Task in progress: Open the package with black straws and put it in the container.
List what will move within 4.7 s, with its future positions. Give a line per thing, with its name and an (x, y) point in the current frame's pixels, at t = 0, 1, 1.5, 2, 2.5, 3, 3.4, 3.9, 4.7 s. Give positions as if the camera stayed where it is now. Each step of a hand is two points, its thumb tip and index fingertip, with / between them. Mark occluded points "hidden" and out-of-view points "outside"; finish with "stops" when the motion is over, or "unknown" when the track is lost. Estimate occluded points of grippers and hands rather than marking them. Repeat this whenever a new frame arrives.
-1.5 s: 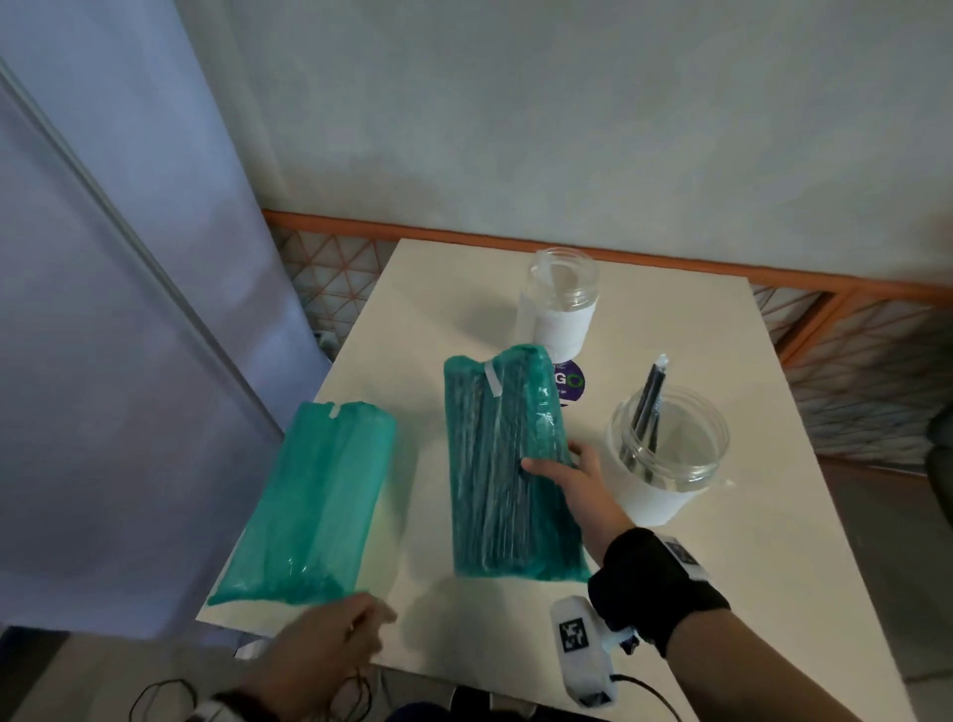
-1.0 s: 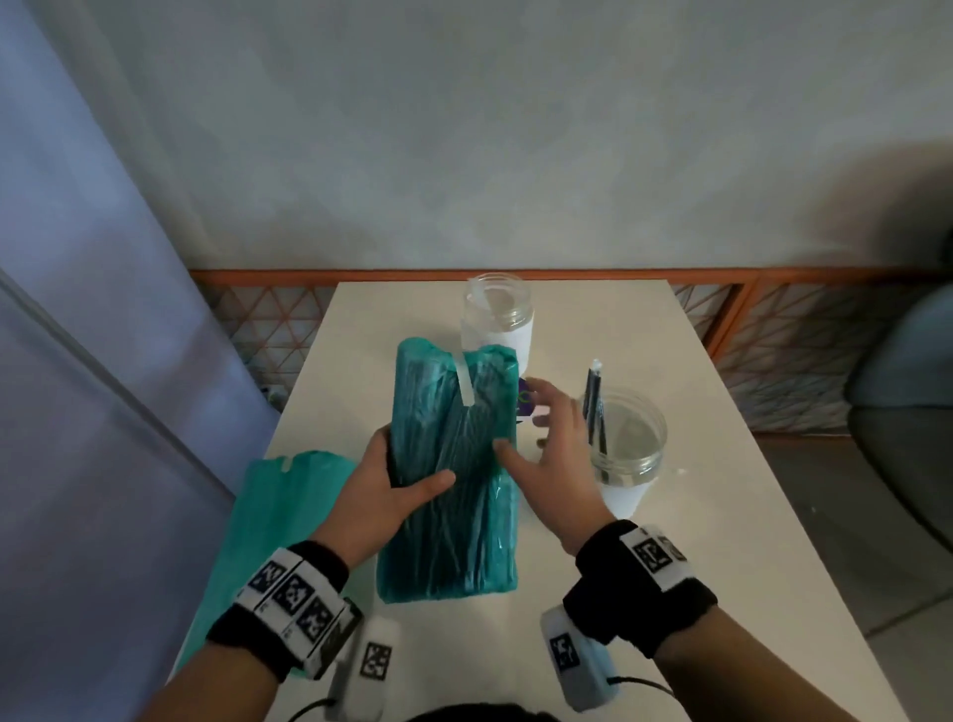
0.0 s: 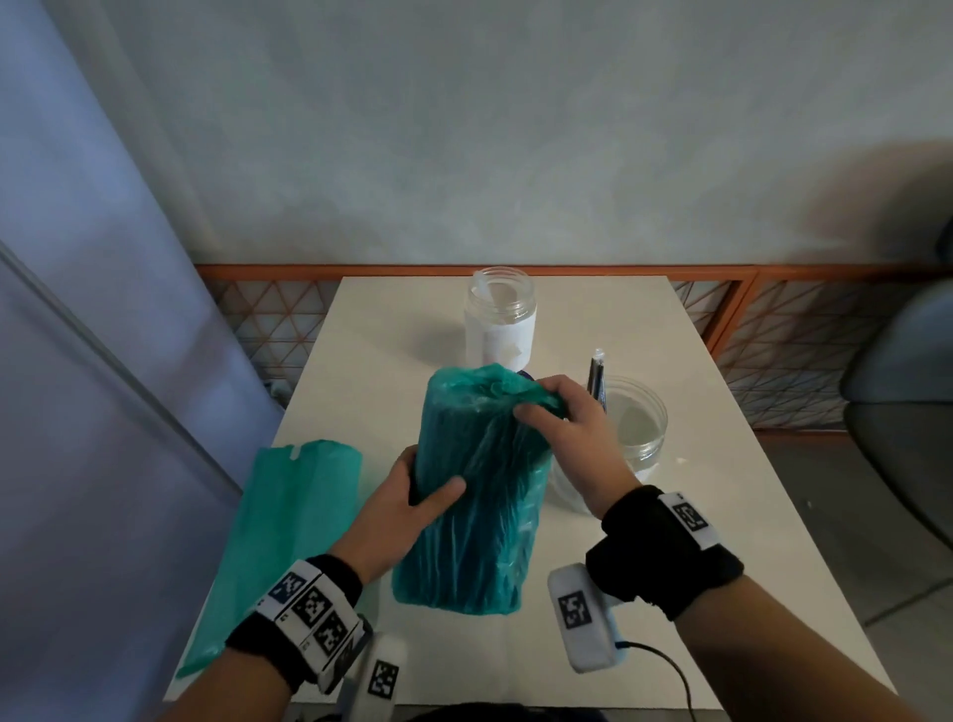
green plastic bag (black straw package): (474, 488) (483, 473) (492, 496) (493, 504) (487, 492) (489, 499) (492, 516) (496, 509) (500, 537)
left hand: (464, 481)/(446, 447) (414, 388)/(469, 372) (439, 453)/(475, 399) (450, 462)/(483, 395) (415, 430)/(446, 406) (432, 446)/(467, 423) (458, 439)/(478, 440) (478, 473)/(464, 399) (481, 548)/(458, 454)
right hand: (515, 410)/(521, 399) (541, 400)/(496, 378) (555, 438)/(505, 398) (549, 444)/(487, 411) (543, 446)/(516, 426) (523, 430)/(506, 418) (539, 447)/(510, 444) (521, 484)/(515, 399) (499, 515)/(517, 413)

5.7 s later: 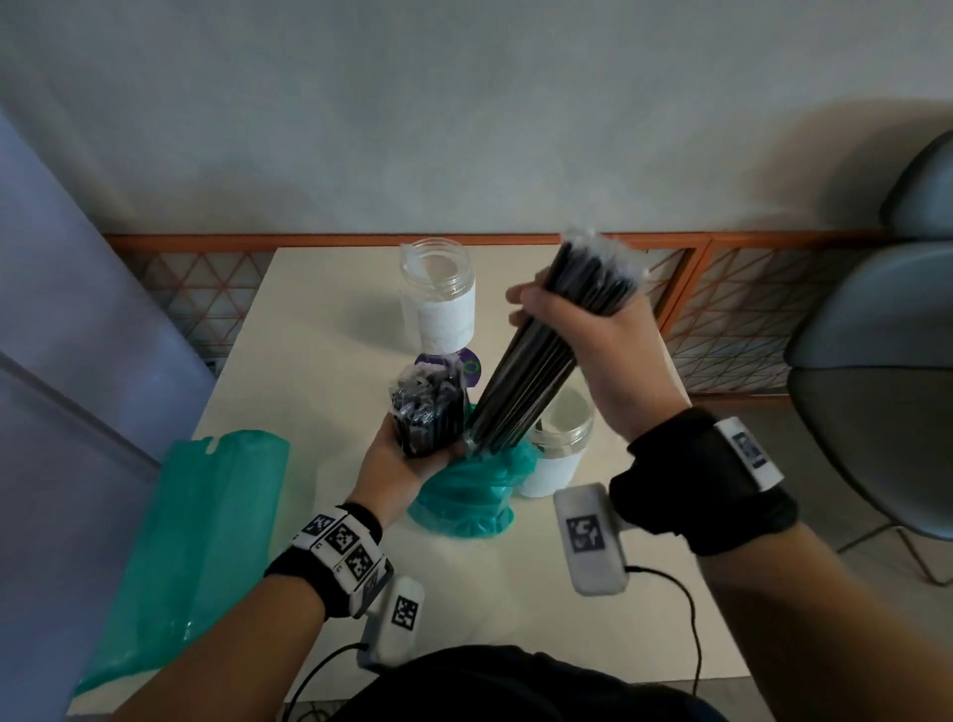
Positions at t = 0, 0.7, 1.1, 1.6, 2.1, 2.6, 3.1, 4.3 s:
green plastic bag (black straw package): (471, 491) (471, 483) (462, 495) (454, 514) (459, 523) (469, 498) (472, 488) (463, 497)
bunch of wrapped black straws: (548, 345) (555, 370) (532, 368) (532, 368) (532, 368) (532, 368) (532, 368) hidden
bunch of wrapped black straws: hidden hidden hidden hidden (457, 432) (567, 331) (578, 365) (550, 362)
bunch of wrapped black straws: (429, 408) (430, 417) (423, 418) (423, 434) (407, 445) (423, 427) (420, 428) (412, 434)
left hand: (469, 451)/(435, 412) (455, 459)/(418, 415) (443, 468)/(429, 434) (443, 477)/(425, 448) (434, 489)/(429, 464) (464, 460)/(448, 440) (464, 458)/(440, 441) (460, 462)/(426, 455)
right hand: (520, 301)/(532, 293) (531, 357)/(573, 358) (478, 396)/(483, 316) (468, 486)/(462, 415) (435, 455)/(444, 419) (556, 273)/(575, 262) (552, 356)/(575, 337) (488, 410)/(499, 342)

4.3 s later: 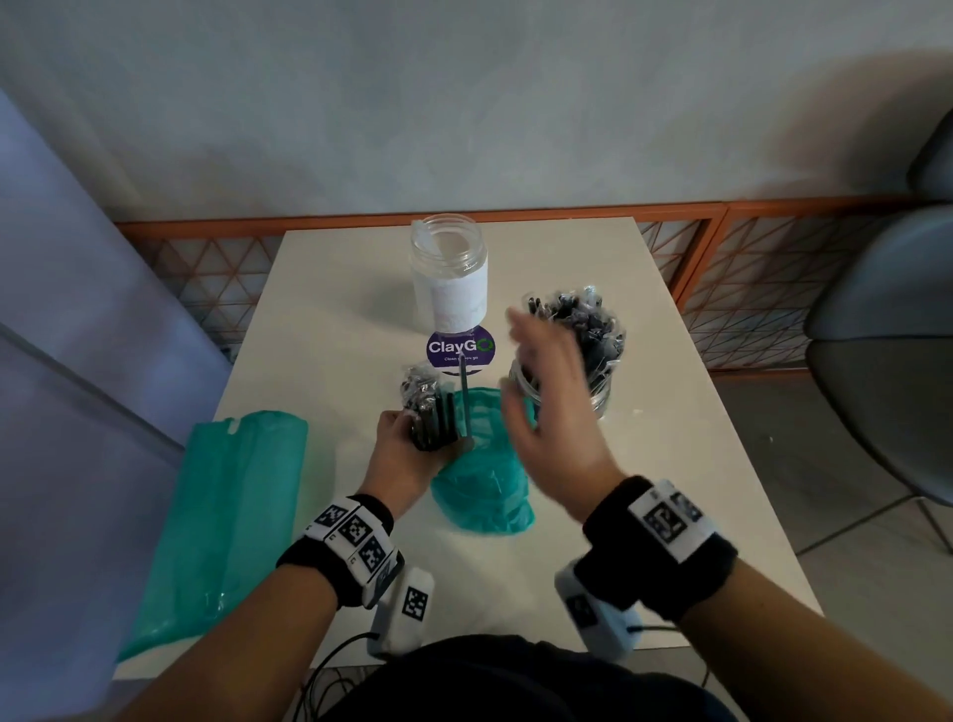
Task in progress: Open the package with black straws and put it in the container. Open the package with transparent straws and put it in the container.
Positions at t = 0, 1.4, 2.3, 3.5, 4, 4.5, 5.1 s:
green plastic bag (black straw package): (482, 470) (412, 425) (412, 425) (461, 452) (635, 438) hidden hidden
bunch of wrapped black straws: (430, 409) (632, 256) (571, 321) (606, 325) stops
left hand: (479, 436)/(444, 431) (543, 395)/(530, 385) (549, 396)/(525, 388) (455, 498)/(440, 473) (571, 464)/(582, 444) unknown
right hand: (509, 382)/(519, 312) (598, 232)/(605, 238) (535, 359)/(526, 326) (527, 474)/(514, 430) (654, 475)/(645, 441) unknown

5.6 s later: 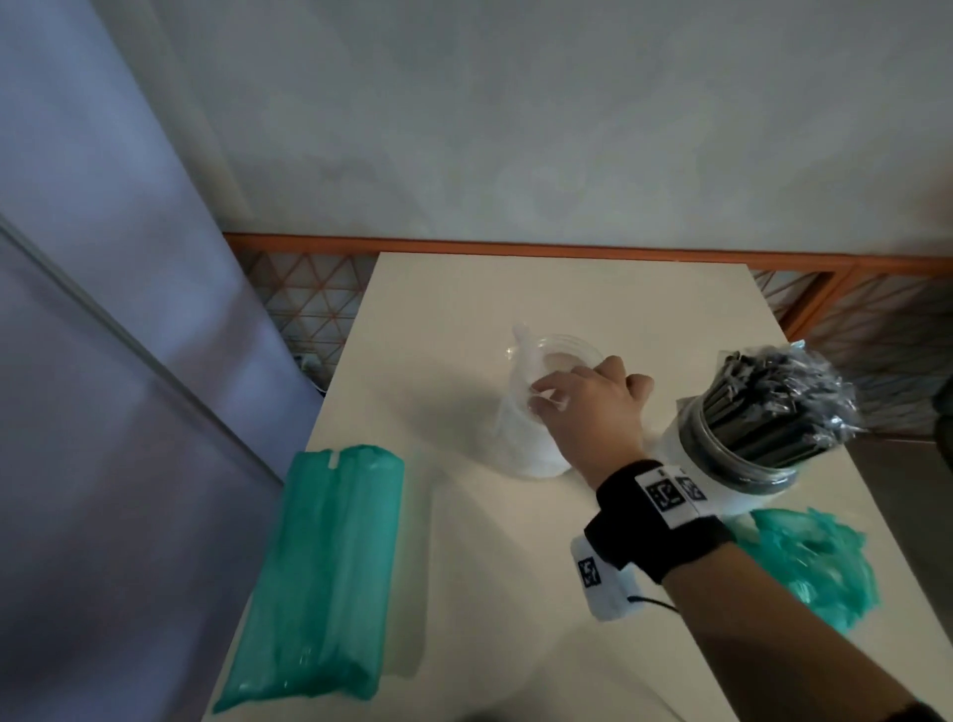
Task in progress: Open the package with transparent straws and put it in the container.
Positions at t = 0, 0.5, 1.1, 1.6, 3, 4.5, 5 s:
green plastic bag (clear straw package): (320, 573) (320, 573) (320, 573) hidden (366, 533) (384, 511) (387, 536)

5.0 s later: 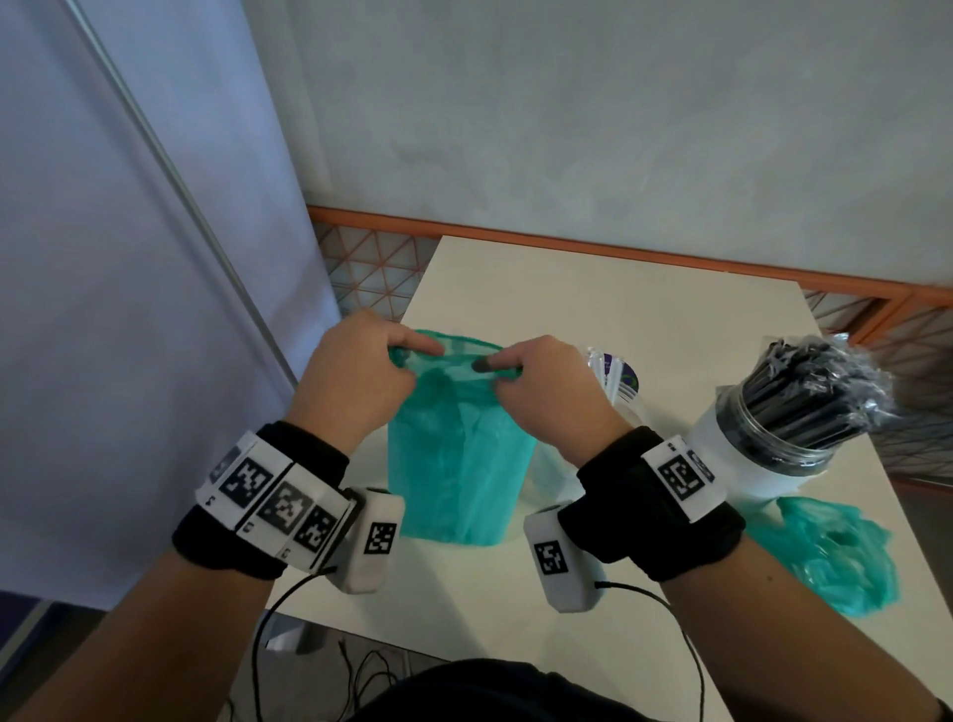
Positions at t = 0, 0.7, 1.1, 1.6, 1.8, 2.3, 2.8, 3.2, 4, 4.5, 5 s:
green plastic bag (clear straw package): (457, 444) (451, 483) (439, 469) (441, 476) (468, 467) (468, 472) (469, 477) (473, 499) (486, 495) (499, 485) (505, 487)
bunch of wrapped transparent straws: hidden hidden hidden hidden hidden hidden hidden hidden (542, 409) (602, 350) (616, 356)
bunch of wrapped transparent straws: hidden (463, 400) (456, 393) (460, 404) (457, 389) (452, 392) (456, 394) (456, 419) (459, 413) (476, 406) (494, 408)
left hand: (411, 361)/(445, 337) (412, 416)/(412, 440) (439, 433)/(449, 414) (437, 476)/(445, 413) (448, 468)/(458, 412) (455, 443)/(464, 417) (451, 450)/(465, 408) (453, 512)/(436, 446) (493, 467)/(451, 402) (509, 455)/(466, 393) (514, 460)/(477, 396)
right hand: (499, 368)/(477, 373) (504, 427)/(495, 455) (482, 455)/(451, 412) (495, 466)/(478, 402) (494, 445)/(479, 379) (478, 437)/(482, 375) (478, 457)/(489, 376) (493, 507)/(493, 425) (485, 429)/(514, 394) (572, 317)/(574, 294) (573, 312)/(584, 301)

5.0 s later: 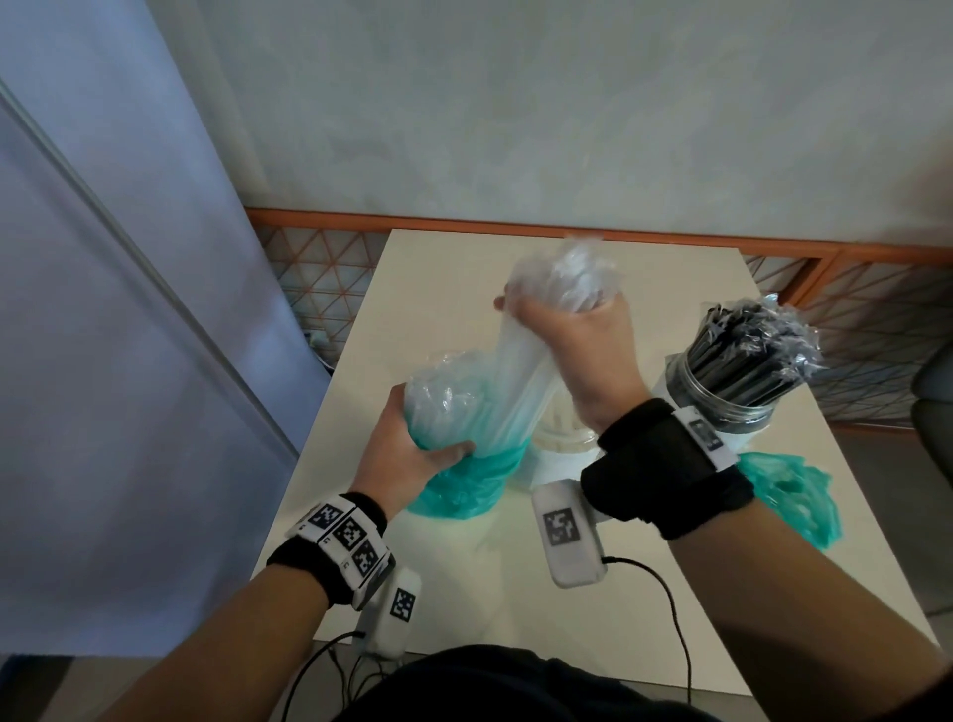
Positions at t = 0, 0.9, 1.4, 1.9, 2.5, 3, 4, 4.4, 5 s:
green plastic bag (clear straw package): (466, 476) (460, 459) (446, 465) (442, 484) (450, 475) (454, 461) (456, 463) (453, 463) (444, 467)
bunch of wrapped transparent straws: (539, 335) (593, 363) (571, 355) (571, 355) (571, 355) hidden hidden hidden hidden
bunch of wrapped transparent straws: hidden hidden hidden hidden (479, 377) (665, 262) (579, 354) stops
bunch of wrapped transparent straws: (448, 399) (426, 393) (413, 402) (418, 406) (404, 408) (412, 401) (403, 405) (403, 405) (390, 406)
left hand: (472, 448)/(430, 389) (458, 438)/(408, 383) (439, 450)/(392, 397) (434, 457)/(411, 411) (439, 439)/(423, 409) (439, 433)/(419, 414) (439, 438)/(418, 417) (439, 437)/(415, 414) (436, 437)/(402, 409)
right hand: (509, 295)/(520, 283) (569, 343)/(616, 319) (501, 349)/(492, 276) (410, 453)/(422, 369) (442, 404)/(451, 384) (620, 242)/(638, 230) (544, 373)/(609, 312) (582, 333)/(577, 312) (423, 409)/(481, 331)

